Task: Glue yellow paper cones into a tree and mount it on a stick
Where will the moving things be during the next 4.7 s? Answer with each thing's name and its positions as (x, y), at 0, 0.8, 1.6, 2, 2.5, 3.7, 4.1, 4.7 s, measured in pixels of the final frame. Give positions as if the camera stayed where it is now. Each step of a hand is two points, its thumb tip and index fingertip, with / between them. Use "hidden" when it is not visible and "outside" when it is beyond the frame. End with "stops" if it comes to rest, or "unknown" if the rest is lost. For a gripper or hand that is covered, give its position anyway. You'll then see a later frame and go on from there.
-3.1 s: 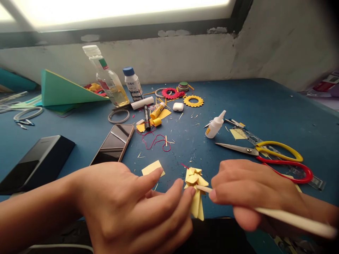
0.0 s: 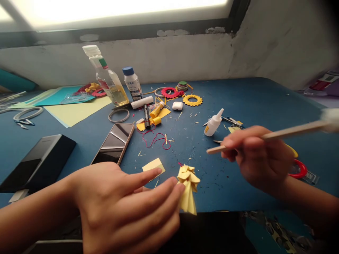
yellow paper cone tree on red string: (188, 188) (171, 175) (171, 173) (171, 171) (172, 172) (171, 176) (176, 173) (180, 175)
wooden craft stick with white padded end: (275, 135) (208, 139) (201, 145) (198, 145) (197, 146) (198, 142) (233, 142) (228, 165)
left hand: (155, 234)/(167, 212) (155, 178)/(160, 182) (155, 186)/(159, 183) (154, 186)/(160, 182) (154, 186)/(159, 181) (154, 186)/(159, 183) (160, 196)/(165, 188) (160, 202)/(169, 194)
right hand: (247, 140)/(223, 148) (198, 144)/(195, 153) (190, 152)/(195, 162) (188, 152)/(190, 161) (187, 155)/(186, 163) (191, 141)/(190, 156) (213, 149)/(201, 159) (196, 174)/(186, 170)

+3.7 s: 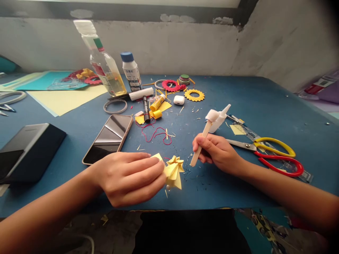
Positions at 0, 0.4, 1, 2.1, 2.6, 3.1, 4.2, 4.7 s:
yellow paper cone tree on red string: (174, 172) (180, 170) (183, 172) (183, 174) (184, 176) (185, 175) (159, 140) (166, 154)
wooden craft stick with white padded end: (204, 138) (251, 138) (242, 163) (214, 205) (213, 205) (236, 147) (196, 141) (197, 154)
left hand: (156, 183)/(161, 180) (162, 194)/(168, 185) (161, 199)/(171, 191) (163, 201)/(170, 194) (164, 204)/(171, 195) (164, 202)/(169, 196) (135, 150)/(149, 148) (140, 169)/(159, 166)
right hand: (197, 137)/(194, 152) (226, 145)/(212, 156) (204, 172)/(193, 167) (190, 208)/(190, 196) (202, 229)/(193, 210) (224, 147)/(208, 158) (198, 150)/(203, 156) (185, 161)/(184, 161)

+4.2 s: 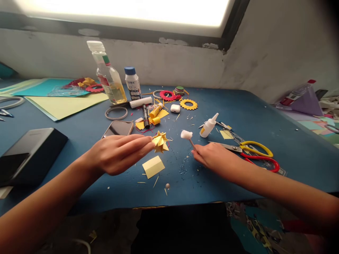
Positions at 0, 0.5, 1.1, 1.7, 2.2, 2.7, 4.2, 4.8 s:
yellow paper cone tree on red string: (160, 142) (167, 153) (167, 155) (172, 163) (178, 169) (175, 172) (181, 179) (179, 181)
wooden craft stick with white padded end: (192, 144) (193, 154) (194, 194) (216, 135) (226, 157) (207, 196) (218, 192) (200, 207)
left hand: (140, 150)/(152, 149) (145, 166)/(161, 164) (146, 170)/(159, 167) (160, 180)/(167, 176) (168, 191)/(173, 185) (166, 199)/(173, 190) (168, 211)/(172, 203) (169, 213)/(178, 216)
right hand: (193, 152)/(198, 158) (183, 160)/(182, 162) (181, 187)/(182, 183) (206, 135)/(198, 147) (196, 163)/(186, 165) (187, 188)/(178, 184) (198, 191)/(189, 186) (191, 208)/(190, 199)

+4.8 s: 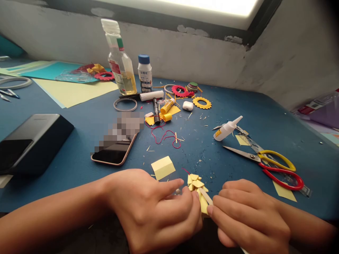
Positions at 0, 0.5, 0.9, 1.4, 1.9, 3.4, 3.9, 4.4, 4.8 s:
yellow paper cone tree on red string: (198, 190) (201, 191) (204, 190) (201, 192) (211, 193) (223, 140) (232, 147) (226, 132) (208, 95)
wooden craft stick with white padded end: (230, 231) (240, 236) (241, 233) (242, 228) hidden (317, 160) outside (305, 83) (259, 33)
left hand: (187, 230)/(197, 234) (184, 231)/(194, 234) (194, 224)/(208, 240) (193, 225)/(201, 240) (183, 189)/(210, 196) (200, 136)/(193, 130) (199, 158)/(193, 152) (209, 162)/(200, 160) (202, 130)/(195, 132)
right hand: (223, 235)/(211, 216) (236, 232)/(230, 240) unknown

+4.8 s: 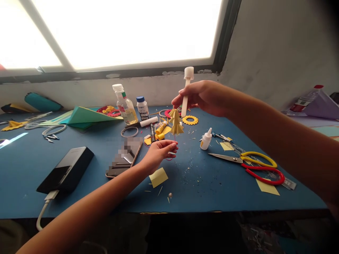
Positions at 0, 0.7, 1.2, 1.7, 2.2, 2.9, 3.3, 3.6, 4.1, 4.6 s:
yellow paper cone tree on red string: (175, 121) (175, 133) (175, 145) (177, 148) (177, 159) (173, 156) (171, 155) (172, 156) (168, 156) (168, 166)
wooden craft stick with white padded end: (186, 92) (187, 106) (182, 115) (185, 119) (210, 140) (203, 147) (199, 152) (198, 163) (203, 147) (229, 158)
left hand: (179, 144)/(178, 145) (165, 133)/(167, 132) (178, 132)/(181, 131) (181, 135)/(181, 136) (179, 142)/(177, 145) (174, 145)/(174, 144) (174, 145)/(174, 145) (174, 142)/(174, 144) (174, 140)/(173, 142) (179, 146)/(177, 148)
right hand: (178, 93)/(176, 102) (178, 107)/(179, 119) (177, 121)/(181, 132) (177, 122)/(182, 135) (203, 143)/(205, 158) (196, 151)/(195, 158) (193, 157)/(195, 162) (193, 163)/(192, 166) (196, 152)/(195, 161) (218, 162)/(199, 158)

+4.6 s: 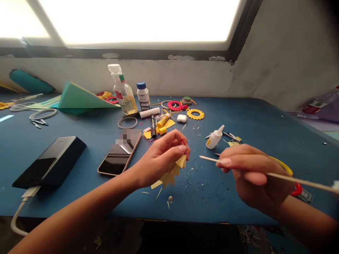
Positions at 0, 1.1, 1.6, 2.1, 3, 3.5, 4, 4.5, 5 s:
yellow paper cone tree on red string: (173, 171) (179, 180) (180, 182) (181, 182) (179, 173) (167, 151) (163, 148) (164, 144) (168, 144)
wooden craft stick with white padded end: (268, 174) (251, 199) (253, 203) (262, 174) (255, 144) (258, 141) (244, 137) (219, 143) (208, 150)
left hand: (188, 146)/(185, 149) (192, 158)/(188, 164) (191, 160)/(189, 164) (191, 159)/(189, 165) (189, 152)/(187, 156) (176, 134)/(172, 136) (170, 133)/(168, 134) (170, 131)/(167, 132) (177, 132)/(170, 137)
right hand: (247, 177)/(216, 166) (236, 209)/(207, 189) (241, 213)/(209, 194) (251, 178)/(221, 171) (246, 140)/(226, 147) (250, 140)/(233, 152) (237, 137)/(221, 152) (216, 140)/(209, 157) (204, 153)/(207, 167)

